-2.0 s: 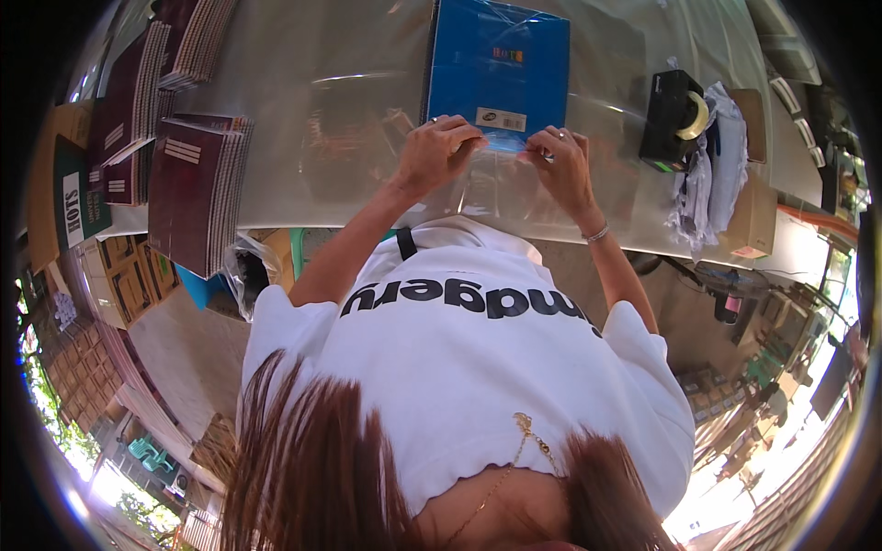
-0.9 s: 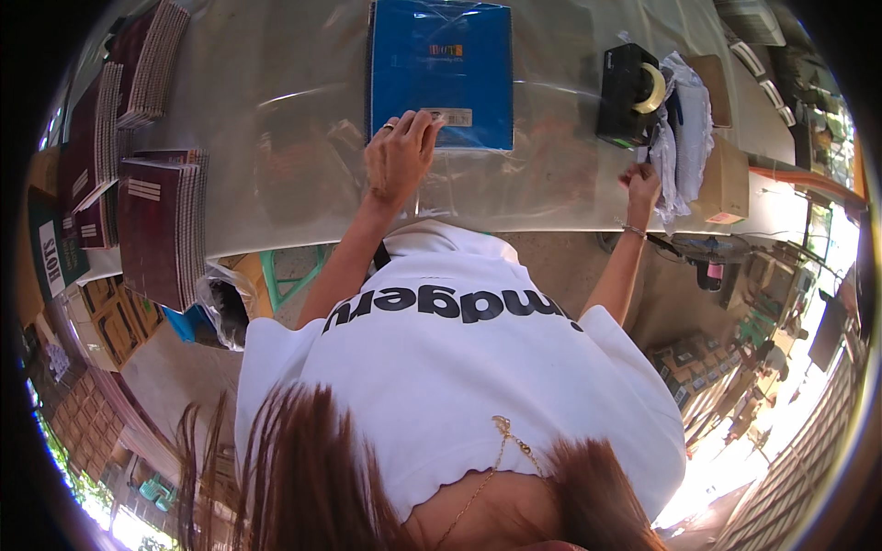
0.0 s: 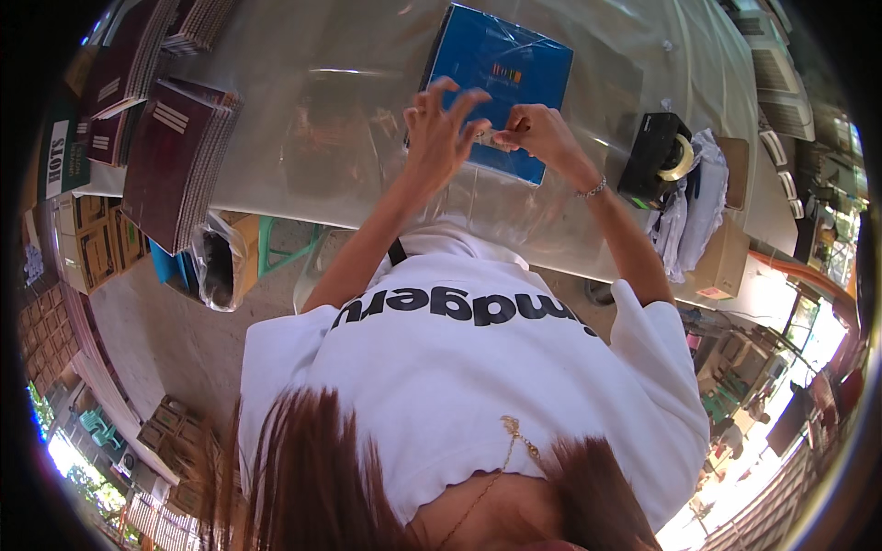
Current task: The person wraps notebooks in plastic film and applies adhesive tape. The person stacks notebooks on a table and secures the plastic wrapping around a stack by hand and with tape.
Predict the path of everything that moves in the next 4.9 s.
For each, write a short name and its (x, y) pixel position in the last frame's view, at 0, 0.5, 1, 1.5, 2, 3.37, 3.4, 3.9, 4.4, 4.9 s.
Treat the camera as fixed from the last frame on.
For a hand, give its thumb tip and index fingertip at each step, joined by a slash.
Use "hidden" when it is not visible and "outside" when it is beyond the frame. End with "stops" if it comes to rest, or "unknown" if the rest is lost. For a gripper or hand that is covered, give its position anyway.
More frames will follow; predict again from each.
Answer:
plastic-wrapped stack of spiral notebooks: (496, 91) (491, 90) (489, 90) (354, 69) (117, 202) (156, 178) stops
stack of spiral notebooks with blue and maroon covers: (127, 58) (127, 58) hidden hidden hidden (135, 38) (138, 35) (302, 59) (491, 148) (478, 165)
left hand: (486, 136)/(483, 100) (479, 168)/(483, 123) (407, 145)/(464, 143) (276, 176)/(337, 133) (121, 304)/(112, 273) (119, 97)/(85, 91) (119, 93)/(86, 86) (199, 110)/(191, 23) (409, 168)/(424, 81) (394, 183)/(418, 105)
right hand: (497, 134)/(512, 135) (517, 119)/(538, 123) (509, 17)/(513, 14) outside (165, 94)/(139, 98) (122, 21)/(133, 20) (127, 15)/(137, 15) (445, 14)/(388, 8) (545, 218)/(567, 181) (518, 205)/(534, 165)

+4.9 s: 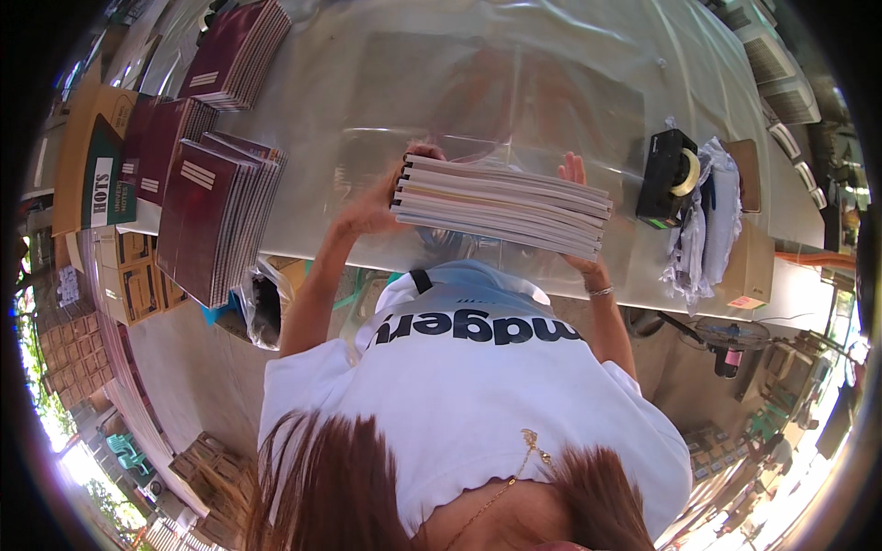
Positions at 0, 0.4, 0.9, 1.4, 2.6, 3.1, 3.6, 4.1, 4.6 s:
stack of spiral notebooks with blue and maroon covers: (502, 207) (497, 211) (500, 188) (516, 163) (509, 143) stops
clear plastic film sheet: (496, 138) (496, 138) (496, 138) (496, 138) (496, 138) (495, 170) (498, 167) (496, 164) (503, 161)
left hand: (427, 227)/(441, 157) (422, 219)/(439, 154) (434, 208)/(433, 187) (450, 187)/(429, 137) (474, 128)/(456, 121) (370, 151)/(335, 144) (369, 155)/(354, 144) (357, 157)/(331, 147) (358, 166)/(356, 164)
right hand: (542, 239)/(554, 201) (581, 184)/(573, 122) (534, 235)/(531, 222) (550, 213)/(562, 181) (562, 155)/(570, 150) (603, 208)/(630, 214) (614, 219)/(630, 220) (613, 214)/(635, 224) (622, 216)/(638, 224)

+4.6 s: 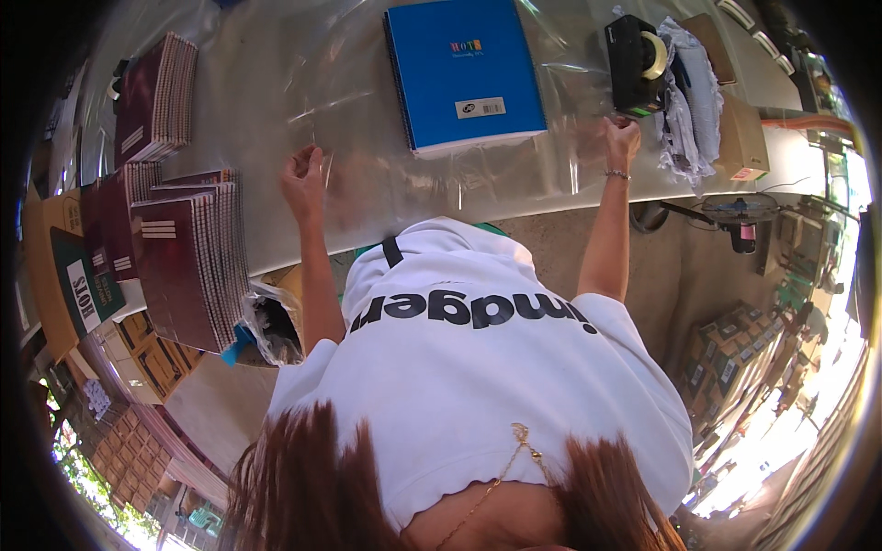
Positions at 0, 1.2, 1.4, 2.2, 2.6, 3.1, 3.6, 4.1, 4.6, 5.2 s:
clear plastic film sheet: (462, 96) (461, 88) (457, 87) (450, 54) (454, 30) (460, 37) (462, 50) (456, 53) (457, 61) (461, 65)
left hand: (316, 150)/(314, 149) (307, 102)/(313, 104) (305, 100)/(311, 95) (339, 53)/(337, 61) (412, 38)/(420, 59) (466, 56)/(465, 65) (432, 92)/(446, 53) (492, 108)/(480, 38) (499, 110)/(481, 37) (466, 74)/(456, 15)
right hand: (601, 117)/(619, 121) (584, 64)/(593, 70) (585, 54)/(593, 59) (573, 38)/(571, 42) (500, 39)/(499, 53) (481, 48)/(479, 59) (481, 48)/(478, 59) (493, 38)/(490, 48) (483, 53)/(481, 62) (474, 83)/(467, 53)

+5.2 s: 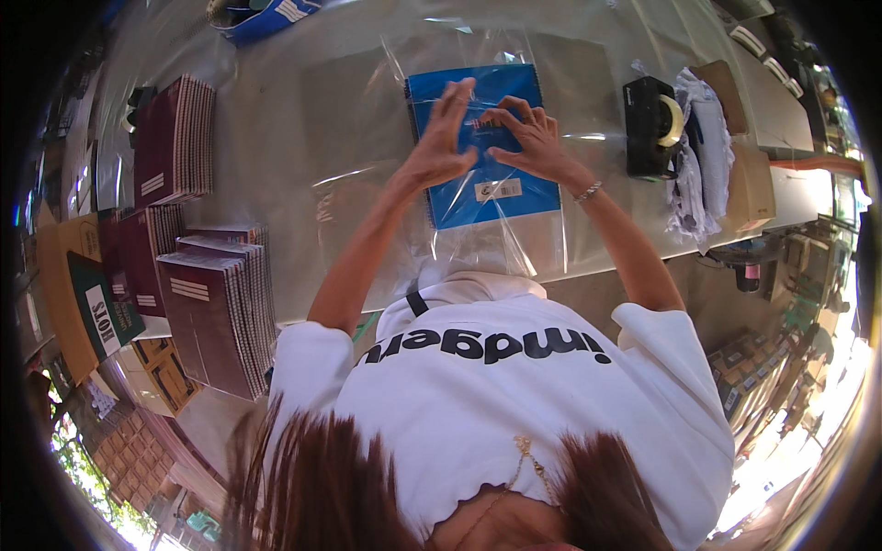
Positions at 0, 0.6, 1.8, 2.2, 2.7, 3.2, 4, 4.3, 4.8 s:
left hand: (486, 150)/(478, 87) (457, 146)/(447, 114) (469, 149)/(456, 113) (470, 146)/(455, 110) (421, 84)/(391, 42) (413, 11)/outside (435, 89)/(425, 70) (433, 74)/(433, 80) (432, 78)/(425, 74)
right hand: (493, 154)/(487, 122) (636, 126)/(655, 120) (629, 163)/(629, 167) (459, 129)/(473, 126) (479, 70)/(502, 78) (500, 7)/outside (503, 78)/(514, 49) (499, 68)/(496, 75) (486, 70)/(493, 75)

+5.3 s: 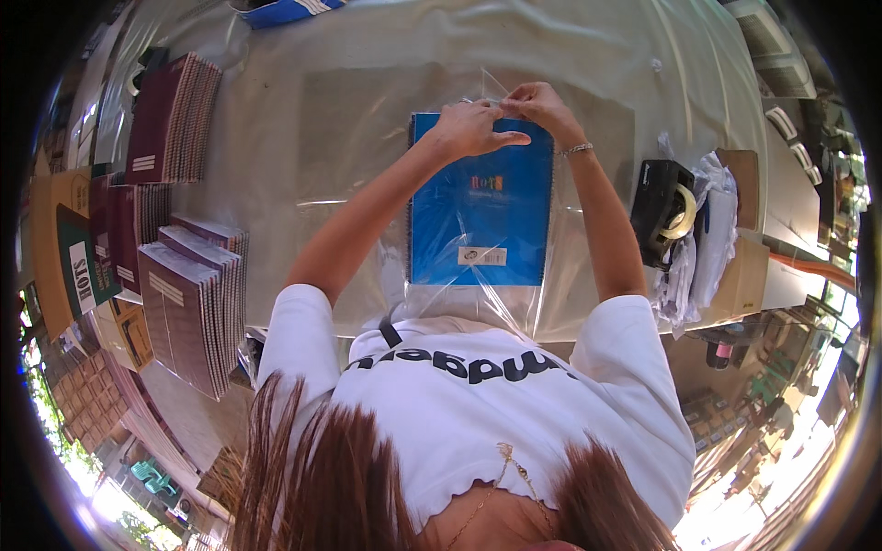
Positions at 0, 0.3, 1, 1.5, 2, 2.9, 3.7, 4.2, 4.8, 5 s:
clear plastic film sheet: (481, 204) (479, 204) (479, 208) (480, 209) (479, 211) (478, 213) (488, 213) (489, 202) (476, 231) (476, 231)
left hand: (527, 144)/(497, 116) (534, 143)/(506, 118) (490, 136)/(477, 117) (478, 127)/(470, 118) (482, 121)/(477, 116) (448, 145)/(482, 121) (465, 157)/(497, 131) (489, 122)/(493, 98) (444, 304)/(456, 275) (450, 346)/(479, 340)
right hand: (501, 103)/(508, 100) (479, 82)/(491, 78) (490, 85)/(486, 87) (493, 103)/(487, 96) (519, 129)/(515, 115) (666, 257)/(662, 253) (520, 129)/(520, 141) (500, 123)/(526, 140) (521, 310)/(520, 287) (508, 343)/(502, 323)

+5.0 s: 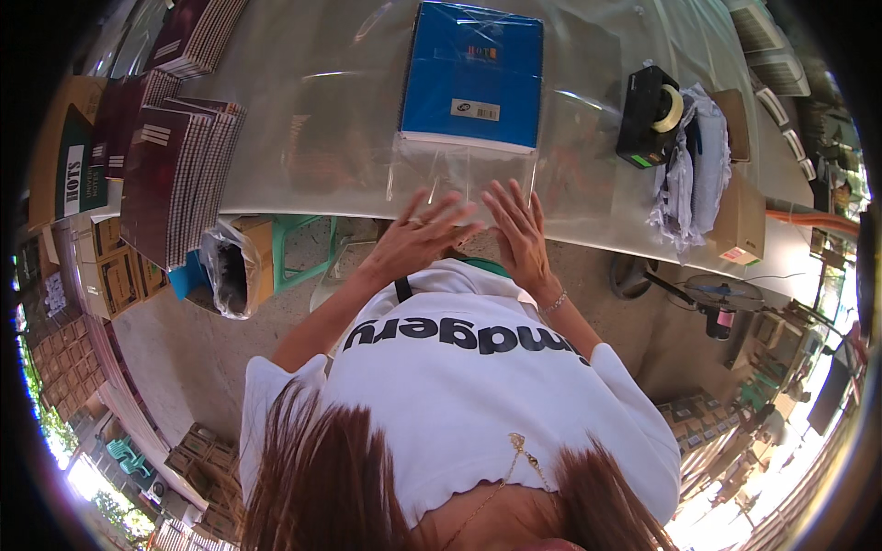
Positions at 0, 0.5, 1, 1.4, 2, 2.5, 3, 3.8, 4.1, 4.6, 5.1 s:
clear plastic film sheet: (471, 96) (471, 96) (473, 98) (473, 97) (474, 97) (473, 97) (470, 98) (472, 91) (475, 85) (476, 76) (477, 77)
left hand: (437, 229)/(470, 211) (361, 203)/(368, 171) (391, 150)/(434, 100) (410, 154)/(431, 94) (427, 140)/(444, 112) (429, 156)/(462, 143) (430, 172)/(458, 148) (435, 160)/(443, 140) (440, 152)/(441, 130) (456, 140)/(466, 120) (453, 136)/(458, 132)
right hand: (503, 223)/(497, 190) (570, 214)/(573, 179) (530, 171)/(518, 110) (515, 168)/(511, 110) (515, 155)/(504, 134) (499, 175)/(485, 149) (473, 192)/(465, 175) (477, 165)/(477, 161) (480, 149)/(480, 141) (490, 145)/(494, 114) (497, 142)/(501, 138)

